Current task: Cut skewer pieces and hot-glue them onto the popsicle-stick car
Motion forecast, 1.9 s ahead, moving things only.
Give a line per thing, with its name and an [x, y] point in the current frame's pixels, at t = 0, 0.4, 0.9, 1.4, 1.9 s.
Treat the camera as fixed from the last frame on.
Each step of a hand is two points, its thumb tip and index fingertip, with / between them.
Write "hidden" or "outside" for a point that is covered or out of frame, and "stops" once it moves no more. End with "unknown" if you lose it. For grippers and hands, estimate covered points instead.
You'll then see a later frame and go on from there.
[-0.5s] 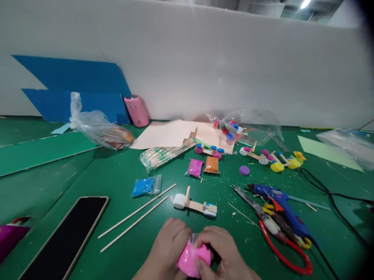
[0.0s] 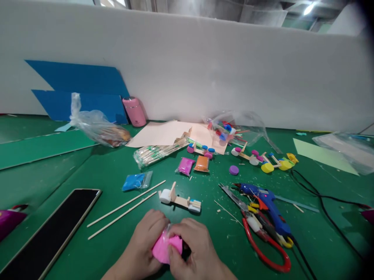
small bag of pink clay: [166, 247] [165, 251] [173, 248] [172, 243] [149, 231]
piece of pink clay: hidden hidden hidden [195, 234] [225, 203]
left hand: [168, 241]/[172, 238] [170, 244]/[169, 244] [185, 262]/[178, 245] [179, 246]/[178, 241] [156, 234]/[157, 220]
right hand: [169, 251]/[167, 243] [168, 257]/[166, 243] [177, 250]/[174, 246] [189, 232]/[192, 236] [232, 202]/[226, 201]

